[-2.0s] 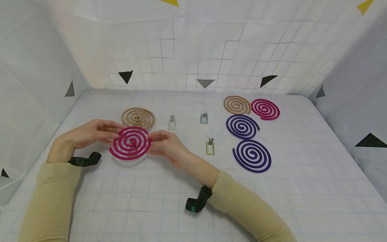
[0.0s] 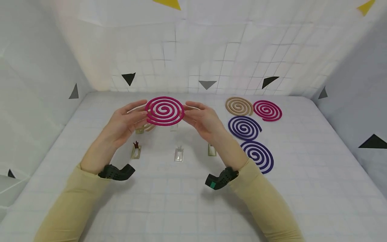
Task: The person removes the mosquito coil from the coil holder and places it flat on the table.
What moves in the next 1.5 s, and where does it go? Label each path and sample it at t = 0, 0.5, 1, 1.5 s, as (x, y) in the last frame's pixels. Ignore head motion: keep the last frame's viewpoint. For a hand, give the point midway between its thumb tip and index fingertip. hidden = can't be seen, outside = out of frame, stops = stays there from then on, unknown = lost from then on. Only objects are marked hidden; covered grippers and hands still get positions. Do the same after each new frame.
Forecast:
pink mosquito coil: (164, 110) (183, 114) (200, 116) (214, 115)
left hand: (150, 106) (168, 110) (185, 111) (200, 110)
right hand: (190, 106) (210, 110) (225, 114) (240, 113)

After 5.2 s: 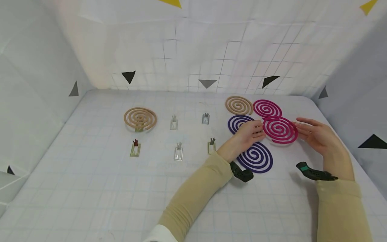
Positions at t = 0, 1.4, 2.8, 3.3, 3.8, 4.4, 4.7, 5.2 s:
left hand: (268, 123) (273, 125) (272, 132) stops

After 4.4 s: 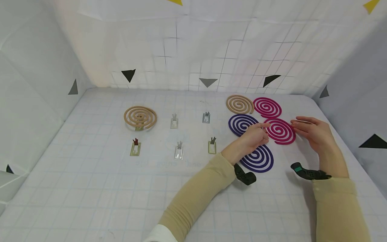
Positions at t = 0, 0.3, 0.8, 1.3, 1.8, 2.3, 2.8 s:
left hand: (275, 132) (276, 133) (275, 132) (275, 132) (273, 126) (260, 125) (230, 121)
right hand: (299, 117) (300, 117) (300, 117) (300, 117) (299, 111) (294, 101) (274, 101)

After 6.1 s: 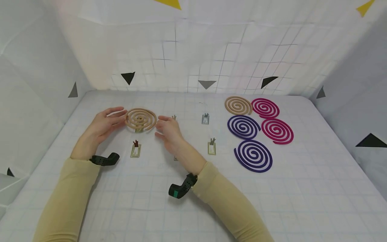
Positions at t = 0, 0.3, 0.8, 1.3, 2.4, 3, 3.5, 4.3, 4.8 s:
tan mosquito coil: (141, 119) (141, 119) (141, 119) (141, 118) (141, 116) (146, 110) (149, 107) (175, 113) (210, 119)
left hand: (129, 112) (129, 113) (130, 114) (129, 113) (129, 111) (131, 106) (133, 102) (160, 110) (196, 114)
right hand: (162, 121) (161, 122) (159, 122) (159, 121) (159, 120) (167, 110) (171, 105) (197, 109) (232, 114)

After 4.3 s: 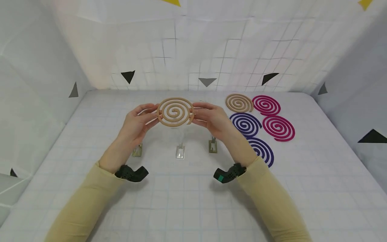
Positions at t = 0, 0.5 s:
tan mosquito coil: (175, 112) (211, 117)
left hand: (160, 109) (197, 113)
right hand: (197, 108) (233, 112)

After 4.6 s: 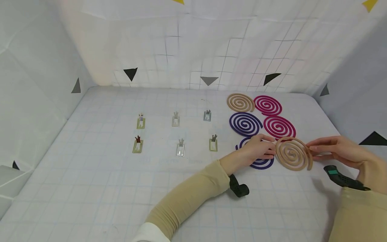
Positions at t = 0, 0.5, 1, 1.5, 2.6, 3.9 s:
left hand: (281, 145) (282, 147) (283, 147) (284, 148) (274, 127) (222, 103)
right hand: (313, 148) (313, 148) (314, 147) (313, 148) (315, 120) (302, 112)

